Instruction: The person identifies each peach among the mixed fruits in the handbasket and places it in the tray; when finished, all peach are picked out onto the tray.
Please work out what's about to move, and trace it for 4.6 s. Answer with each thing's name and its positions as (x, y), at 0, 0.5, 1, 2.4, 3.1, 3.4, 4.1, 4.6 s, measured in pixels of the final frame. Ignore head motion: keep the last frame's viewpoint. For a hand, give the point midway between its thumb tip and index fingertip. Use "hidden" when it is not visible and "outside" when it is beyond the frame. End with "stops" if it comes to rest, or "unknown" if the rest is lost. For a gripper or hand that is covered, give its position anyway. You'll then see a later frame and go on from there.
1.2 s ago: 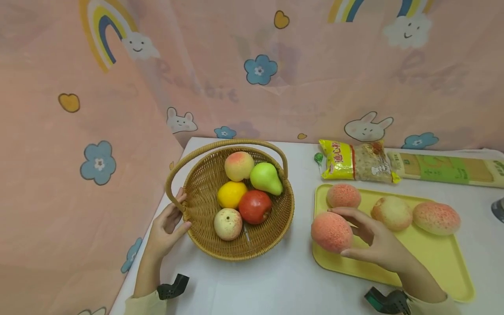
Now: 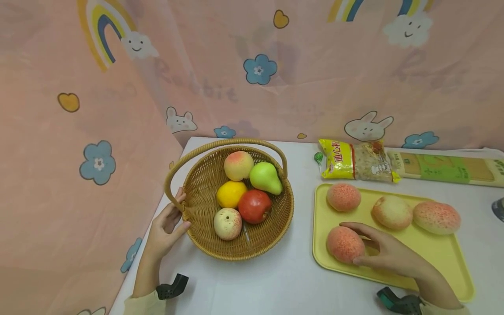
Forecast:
right hand: (351, 240) (349, 222) (274, 192) (239, 159) (240, 162) (240, 162) (240, 164) (239, 166)

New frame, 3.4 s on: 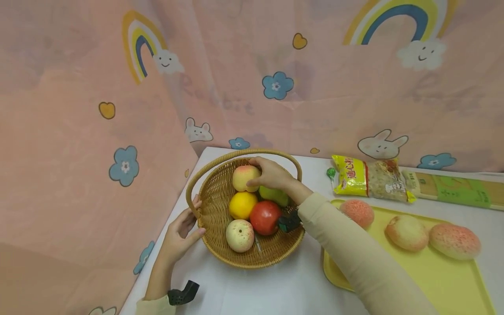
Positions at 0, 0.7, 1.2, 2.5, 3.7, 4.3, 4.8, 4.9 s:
yellow peach with red blush: (246, 179) (246, 178) (245, 179) (245, 188) (377, 241) (420, 270) (415, 274) (415, 276)
right hand: (254, 172) (254, 173) (253, 176) (254, 186) (390, 243) (429, 267) (422, 271) (421, 272)

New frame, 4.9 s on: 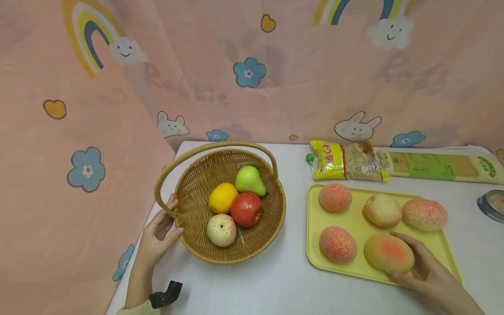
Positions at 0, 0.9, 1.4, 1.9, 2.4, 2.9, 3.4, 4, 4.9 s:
right hand: (396, 248) (370, 234) (300, 221) (243, 220) (223, 222) (222, 225) stops

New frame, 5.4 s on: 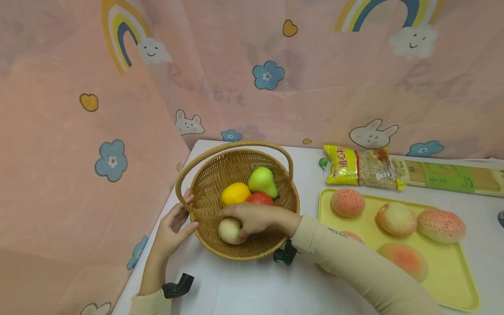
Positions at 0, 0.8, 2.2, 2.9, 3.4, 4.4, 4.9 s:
cream and pink speckled peach: (232, 230) (232, 237) (239, 219) (320, 216) (376, 226) (456, 263) (456, 271)
right hand: (234, 227) (236, 238) (245, 219) (323, 215) (382, 225) (462, 256) (462, 266)

